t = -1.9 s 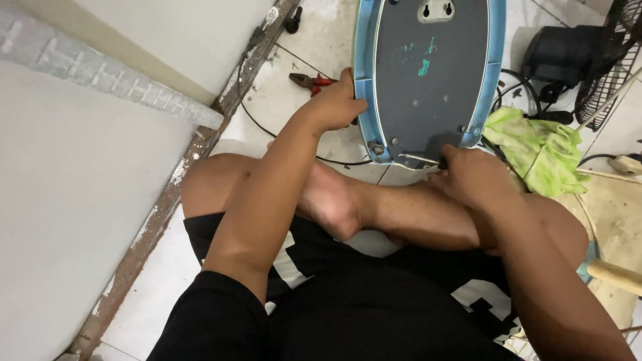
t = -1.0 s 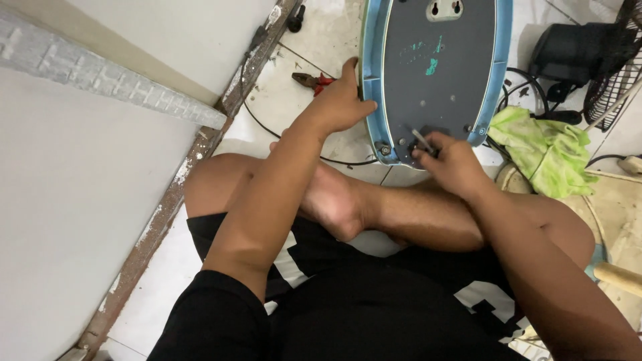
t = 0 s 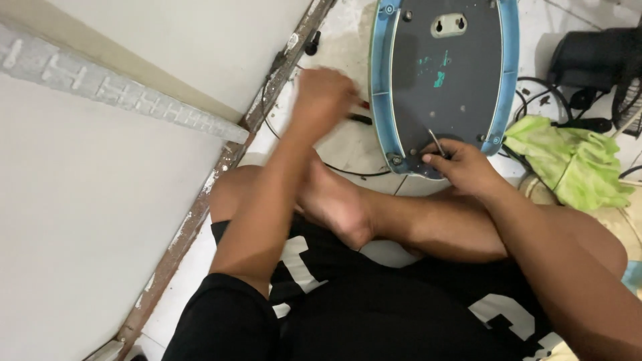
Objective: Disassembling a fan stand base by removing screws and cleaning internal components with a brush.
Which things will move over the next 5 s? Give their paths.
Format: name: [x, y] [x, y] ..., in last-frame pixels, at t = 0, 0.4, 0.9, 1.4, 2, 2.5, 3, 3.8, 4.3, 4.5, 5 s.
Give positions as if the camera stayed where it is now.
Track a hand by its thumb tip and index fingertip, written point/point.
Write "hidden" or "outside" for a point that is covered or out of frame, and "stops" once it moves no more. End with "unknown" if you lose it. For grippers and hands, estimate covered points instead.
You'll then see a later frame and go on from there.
black-handled screwdriver: [442, 151] [436, 153] [429, 155] [508, 165] [495, 182] [495, 182] [495, 178] [493, 175] [493, 177] [496, 178] [500, 173]
left hand: [353, 98]/[351, 102] [269, 105]/[267, 105] [388, 107]/[360, 76] [386, 117]/[369, 82] [374, 116]/[363, 82] [377, 115]/[364, 82] [380, 115]/[368, 81] stops
right hand: [428, 158]/[425, 154] [419, 163]/[419, 157] [425, 172]/[414, 155] [507, 182]/[503, 159] [499, 191]/[491, 181] [497, 191]/[493, 180] [497, 178]/[501, 184] [492, 174]/[514, 185] [502, 185]/[518, 183] [504, 182]/[519, 188] [505, 188]/[503, 168]

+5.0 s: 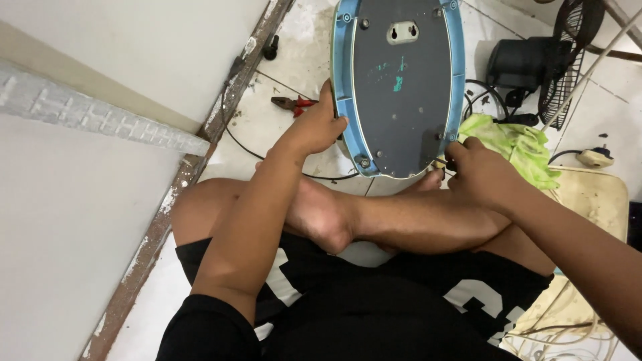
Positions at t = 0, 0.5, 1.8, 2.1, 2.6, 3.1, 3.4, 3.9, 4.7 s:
black-handled screwdriver: [452, 165] [455, 163] [461, 169] [454, 172] [455, 170] [449, 171] [446, 173] [445, 170] [440, 169]
right hand: [457, 179]/[454, 161] [453, 162]/[467, 164] [472, 171]/[470, 170] [455, 180]/[463, 169] [463, 184]/[473, 177] [456, 182]/[465, 176] [450, 182]/[462, 180] [461, 174]/[461, 173] [450, 172]/[451, 172]

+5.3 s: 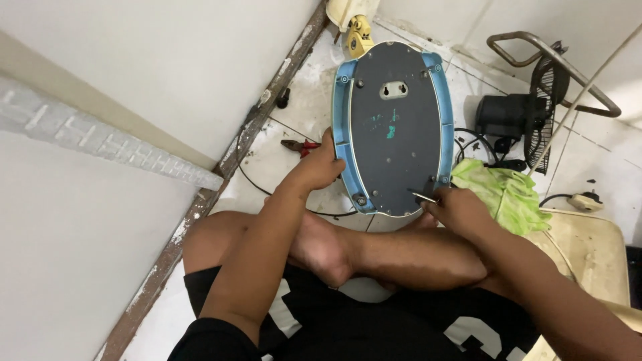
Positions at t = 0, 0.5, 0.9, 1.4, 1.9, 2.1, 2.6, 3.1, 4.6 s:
black-handled screwdriver: [433, 201] [420, 203] [419, 204] [422, 202] [425, 199] [414, 180] [385, 154] [384, 154] [440, 218]
left hand: [343, 159]/[331, 129] [344, 158]/[332, 128] [344, 157]/[332, 128] [344, 157]/[333, 128] [345, 158]/[332, 126] [344, 155]/[329, 120] [361, 166]/[362, 149] [293, 130]/[287, 128] [347, 156]/[333, 121]
right hand: [428, 208]/[435, 203] [422, 213]/[428, 203] [424, 212]/[422, 201] [422, 212]/[424, 197] [421, 210]/[430, 200] [403, 192]/[408, 184] [369, 159]/[369, 157] [368, 157]/[367, 154] [444, 228]/[438, 215]

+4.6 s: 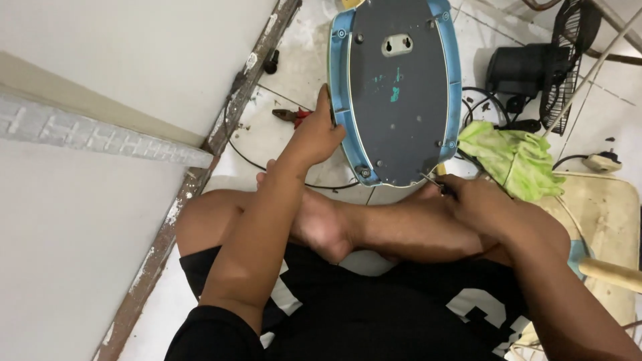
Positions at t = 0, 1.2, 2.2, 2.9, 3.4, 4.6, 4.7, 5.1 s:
black-handled screwdriver: [442, 187] [428, 189] [466, 157] [443, 133] [442, 135] [383, 173] [383, 173] [389, 173]
right hand: [446, 198]/[440, 183] [433, 198]/[424, 184] [470, 170]/[469, 160] [424, 144]/[450, 125] [437, 147]/[445, 140] [378, 184]/[390, 143] stops

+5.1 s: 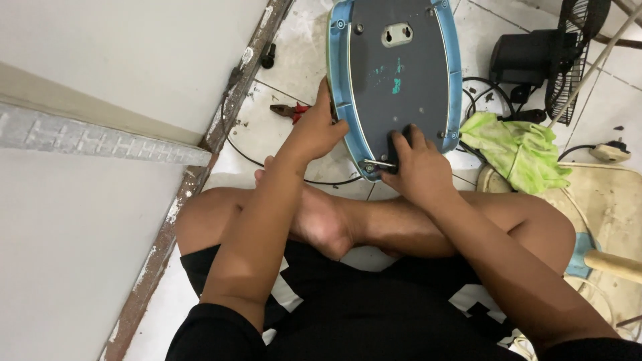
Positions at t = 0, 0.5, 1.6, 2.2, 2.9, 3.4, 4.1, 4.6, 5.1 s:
black-handled screwdriver: [391, 166] [389, 168] [396, 34] [384, 24] [381, 16] stops
right hand: [385, 176]/[395, 134] [385, 178]/[395, 136] [403, 45]/[401, 28] [401, 14]/[411, 8] [396, 15]/[395, 12] [398, 14]/[396, 8] [392, 13]/[397, 8] [396, 13]/[395, 7] [387, 9]/[415, 5]

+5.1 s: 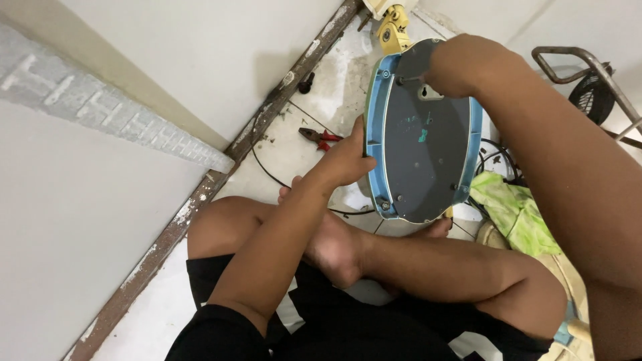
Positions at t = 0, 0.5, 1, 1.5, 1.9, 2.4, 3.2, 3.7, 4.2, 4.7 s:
black-handled screwdriver: [421, 78] [413, 80] [408, 77] [437, 72] [434, 79] [431, 80] [423, 78] [421, 84] hidden hidden
left hand: [367, 163]/[362, 111] [368, 161]/[360, 111] [369, 162]/[365, 112] [370, 164]/[369, 113] [365, 163]/[368, 113] [370, 163]/[373, 116] [368, 162]/[374, 118] [370, 166]/[371, 117] [372, 165]/[372, 119] [371, 168]/[366, 117]
right hand: [429, 77]/[452, 79] [426, 80]/[453, 91] [429, 71]/[428, 57] [459, 45]/[463, 58] [449, 70]/[462, 78] [441, 71]/[462, 80] [439, 77]/[442, 71] [433, 90]/[446, 77] [430, 81]/[432, 71] [427, 82]/[433, 78]

